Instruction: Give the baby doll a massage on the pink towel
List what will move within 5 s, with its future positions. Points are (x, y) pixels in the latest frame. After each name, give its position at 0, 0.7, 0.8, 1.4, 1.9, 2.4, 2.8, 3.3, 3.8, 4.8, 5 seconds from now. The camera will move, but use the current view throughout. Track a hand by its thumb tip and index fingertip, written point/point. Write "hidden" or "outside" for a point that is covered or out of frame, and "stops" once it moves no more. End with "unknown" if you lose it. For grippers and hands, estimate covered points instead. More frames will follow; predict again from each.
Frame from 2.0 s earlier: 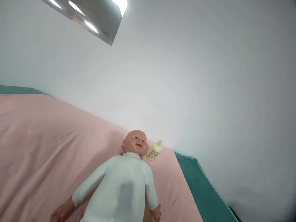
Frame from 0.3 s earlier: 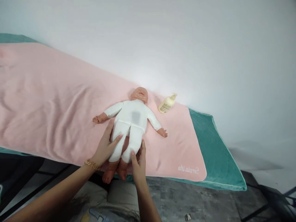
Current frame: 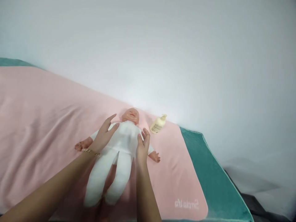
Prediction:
left hand: (118, 124)/(115, 115) (134, 109)/(133, 111) (133, 110)/(132, 110) (132, 109)/(131, 109) (134, 108)/(133, 109) (133, 109)/(132, 109) (132, 109)/(132, 109) (134, 110)/(131, 109) (132, 107)/(131, 108) stops
right hand: (140, 134)/(144, 129) (138, 112)/(137, 111) (137, 112)/(138, 112) (137, 114)/(138, 112) (137, 112)/(138, 111) (138, 114)/(138, 112) (138, 116)/(138, 112) (137, 113)/(138, 112) (138, 115)/(138, 112) stops

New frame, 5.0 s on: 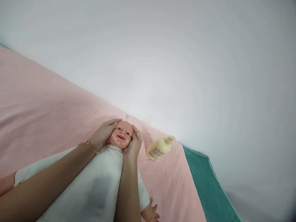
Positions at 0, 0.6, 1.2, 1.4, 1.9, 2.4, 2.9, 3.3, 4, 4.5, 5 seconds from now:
right hand: (133, 132)/(133, 125) (129, 128)/(131, 126) (133, 132)/(133, 126) (131, 129)/(132, 125) (132, 128)/(132, 125) (133, 131)/(133, 125) (129, 128)/(132, 126) (132, 128)/(132, 125) (131, 141)/(138, 132) (122, 143)/(135, 132) (131, 140)/(135, 132)

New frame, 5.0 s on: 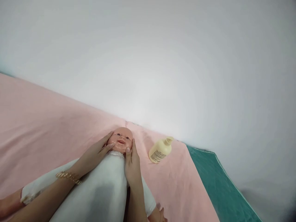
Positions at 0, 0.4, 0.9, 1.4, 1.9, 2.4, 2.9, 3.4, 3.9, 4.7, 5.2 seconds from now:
left hand: (113, 141)/(112, 131) (117, 144)/(113, 131) (117, 145)/(113, 131) (115, 141)/(113, 131) (117, 145)/(113, 131) (113, 139)/(113, 131) (118, 144)/(115, 132) (111, 138)/(112, 131) (119, 147)/(117, 133) (112, 139)/(112, 131) (117, 144)/(113, 131)
right hand: (130, 146)/(134, 137) (123, 147)/(134, 138) (124, 147)/(134, 138) (127, 145)/(133, 138) (123, 147)/(133, 138) (129, 145)/(133, 137) (123, 147)/(134, 138) (130, 145)/(133, 138) (121, 148)/(133, 138) (127, 145)/(133, 138) (123, 147)/(134, 138)

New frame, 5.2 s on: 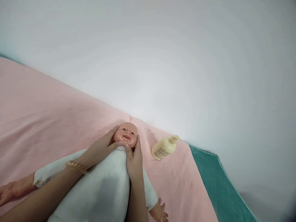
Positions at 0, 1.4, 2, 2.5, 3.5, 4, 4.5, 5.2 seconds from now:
baby doll in white outfit: (105, 183) (105, 183) (102, 182) (104, 176) stops
left hand: (122, 139)/(118, 125) (119, 134)/(119, 125) (118, 132)/(116, 124) (164, 129)/(151, 142) unknown
right hand: (128, 142)/(139, 134) (135, 141)/(139, 134) (136, 141)/(140, 134) (172, 150)/(181, 139) (171, 151)/(181, 140) unknown

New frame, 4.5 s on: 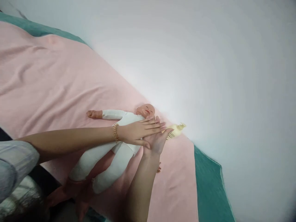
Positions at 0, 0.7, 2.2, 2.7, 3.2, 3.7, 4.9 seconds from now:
left hand: (153, 146)/(165, 126) (133, 106)/(136, 112) (126, 117)/(131, 115) unknown

